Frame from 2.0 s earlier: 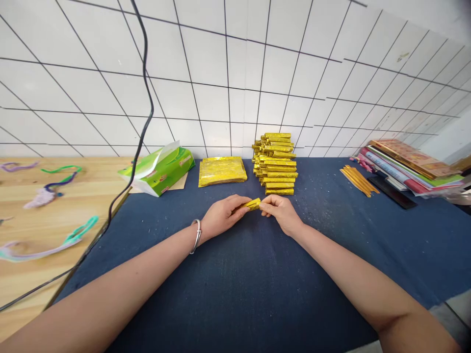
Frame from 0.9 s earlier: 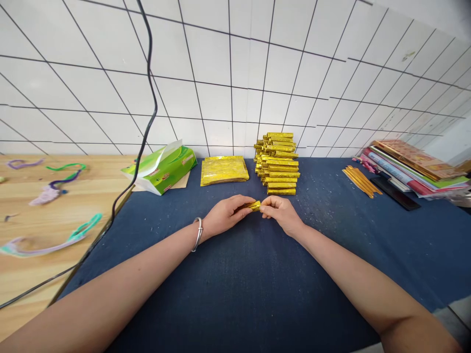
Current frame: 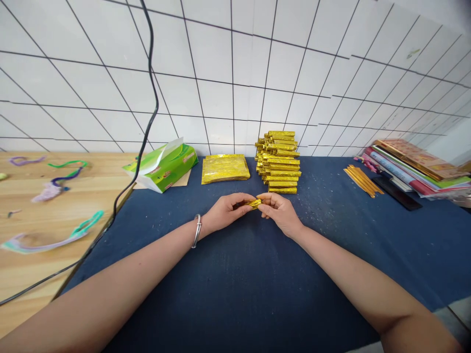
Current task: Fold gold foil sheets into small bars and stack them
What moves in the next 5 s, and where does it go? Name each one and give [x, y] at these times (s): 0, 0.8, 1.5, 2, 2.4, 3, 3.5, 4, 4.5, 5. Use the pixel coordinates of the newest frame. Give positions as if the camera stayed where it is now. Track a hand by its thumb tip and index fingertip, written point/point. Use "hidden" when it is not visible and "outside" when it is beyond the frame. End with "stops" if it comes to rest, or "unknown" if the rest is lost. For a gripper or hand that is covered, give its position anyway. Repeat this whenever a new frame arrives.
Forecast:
folded gold foil bar: [255, 203] [255, 204] [256, 205] [246, 199] [221, 195] [221, 195] stops
left hand: [251, 208]/[256, 202] [251, 208]/[257, 203] [251, 208]/[255, 206] [239, 204]/[241, 200] [209, 199]/[210, 195] [210, 199]/[211, 195] [211, 199]/[212, 195] stops
right hand: [261, 206]/[258, 198] [261, 206]/[259, 200] [261, 205]/[261, 206] [255, 200]/[254, 202] [239, 195]/[237, 195] [239, 196]/[237, 197] [240, 196]/[239, 196] [242, 197]/[241, 199] [241, 199]/[239, 200] [238, 204]/[237, 201]

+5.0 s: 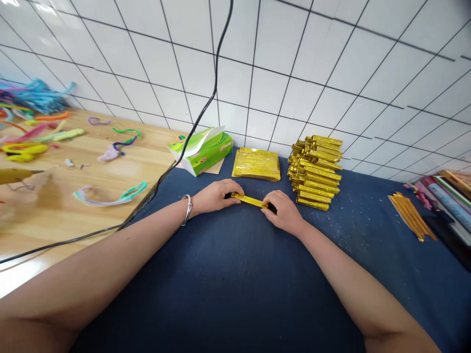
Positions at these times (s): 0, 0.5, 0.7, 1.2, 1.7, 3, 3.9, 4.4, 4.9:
left hand: [241, 201]/[244, 196] [242, 199]/[245, 194] [243, 200]/[245, 194] [239, 201]/[245, 183] [239, 199]/[242, 193] stops
right hand: [265, 209]/[264, 207] [267, 205]/[264, 201] [267, 205]/[263, 199] [276, 199]/[271, 187] [274, 199]/[270, 194] [272, 203]/[270, 202] [272, 202]/[269, 204] [271, 202]/[268, 194] [267, 211]/[261, 198]

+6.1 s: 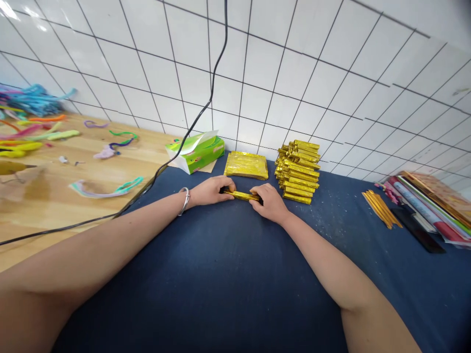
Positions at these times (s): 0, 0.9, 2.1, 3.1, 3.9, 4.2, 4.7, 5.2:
folded gold foil bar: [242, 195] [244, 193] [248, 193] [247, 195] [250, 197] [246, 199] [286, 170] [309, 138]
left hand: [233, 197]/[234, 192] [234, 197]/[241, 189] [239, 196]/[245, 186] [239, 196]/[240, 189] [243, 202]/[249, 195] [242, 202]/[247, 194] [242, 195]/[246, 187] [242, 194]/[247, 191]
right hand: [253, 202]/[251, 195] [253, 199]/[250, 189] [263, 201]/[257, 191] [261, 202]/[257, 191] [262, 202]/[260, 188] [262, 205]/[257, 196] [302, 177]/[296, 168] [323, 145]/[319, 139]

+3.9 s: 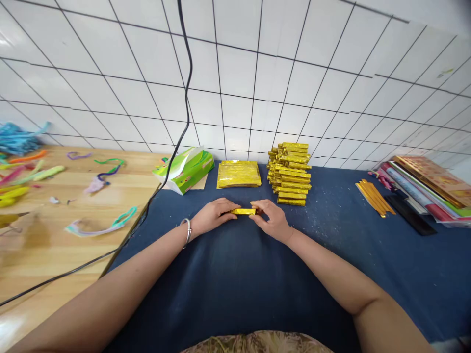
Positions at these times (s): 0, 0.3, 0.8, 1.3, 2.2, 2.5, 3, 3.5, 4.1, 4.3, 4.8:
folded gold foil bar: [244, 211] [240, 212] [275, 179] [296, 140] stops
gold foil sheet with tan paper backing: [238, 173] [238, 173] [238, 173] [238, 173] [238, 173] [238, 173] [237, 172] [237, 171] [236, 185] [232, 218] [225, 230]
left hand: [236, 217]/[242, 208] [236, 218]/[240, 208] [234, 211]/[238, 201] [235, 210]/[239, 204] [234, 209]/[239, 204] [234, 209]/[239, 204] [233, 210]/[238, 204] [224, 196]/[229, 194] [207, 183]/[211, 177] [207, 183]/[211, 179] [212, 195]/[214, 191]
right hand: [254, 217]/[251, 204] [255, 217]/[249, 210] [291, 185]/[285, 177] [310, 146]/[306, 140] [311, 141]/[306, 131] [249, 170]/[242, 161] [231, 181]/[234, 169] [235, 178]/[232, 174] [247, 173]/[241, 174] [252, 181]/[248, 181] [216, 254]/[213, 226]

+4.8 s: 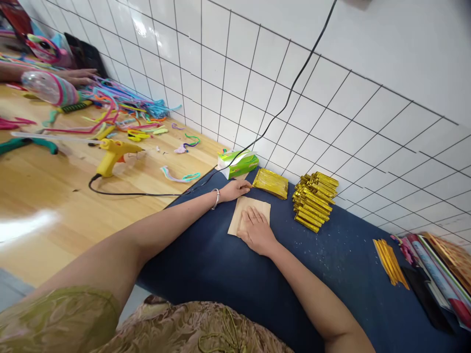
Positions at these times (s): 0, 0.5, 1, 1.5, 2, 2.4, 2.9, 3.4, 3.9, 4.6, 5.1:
gold foil sheet with tan paper backing: [249, 219] [251, 222] [258, 215] [258, 215] [256, 212] [256, 213] [264, 206] [263, 207] [265, 208] [263, 211] [263, 213]
left hand: [251, 189]/[252, 188] [248, 212]/[257, 207] [250, 214]/[257, 204] [250, 216]/[260, 208] [245, 209]/[255, 207] [242, 208]/[253, 207] [245, 205]/[252, 204] [251, 204]/[256, 197] [254, 205]/[254, 201] [256, 201]/[260, 199] [252, 199]/[253, 201]
right hand: [239, 232]/[243, 211] [253, 238]/[246, 219] [248, 236]/[256, 215] [251, 238]/[257, 216] [277, 231]/[271, 212] [272, 235]/[264, 221] [278, 220]/[276, 216] [276, 222]/[275, 219] [277, 221]/[275, 223] [277, 221]/[275, 221] [278, 220]/[283, 212]

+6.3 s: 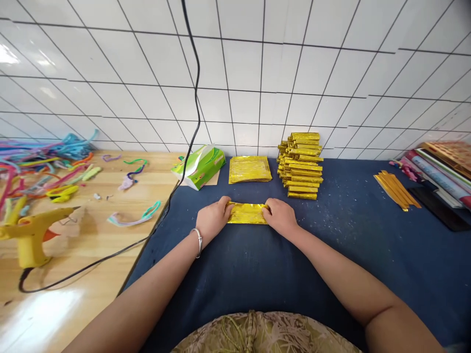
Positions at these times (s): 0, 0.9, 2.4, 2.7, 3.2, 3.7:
left hand: [232, 206]/[229, 203] [242, 217]/[242, 214] [233, 213]/[238, 211] [243, 205]/[253, 195] [249, 207]/[251, 195] [248, 221]/[246, 199]
right hand: [266, 208]/[268, 210] [266, 209]/[266, 206] [245, 213]/[235, 204] [245, 217]/[236, 206] [243, 218]/[238, 202] [242, 218]/[242, 199]

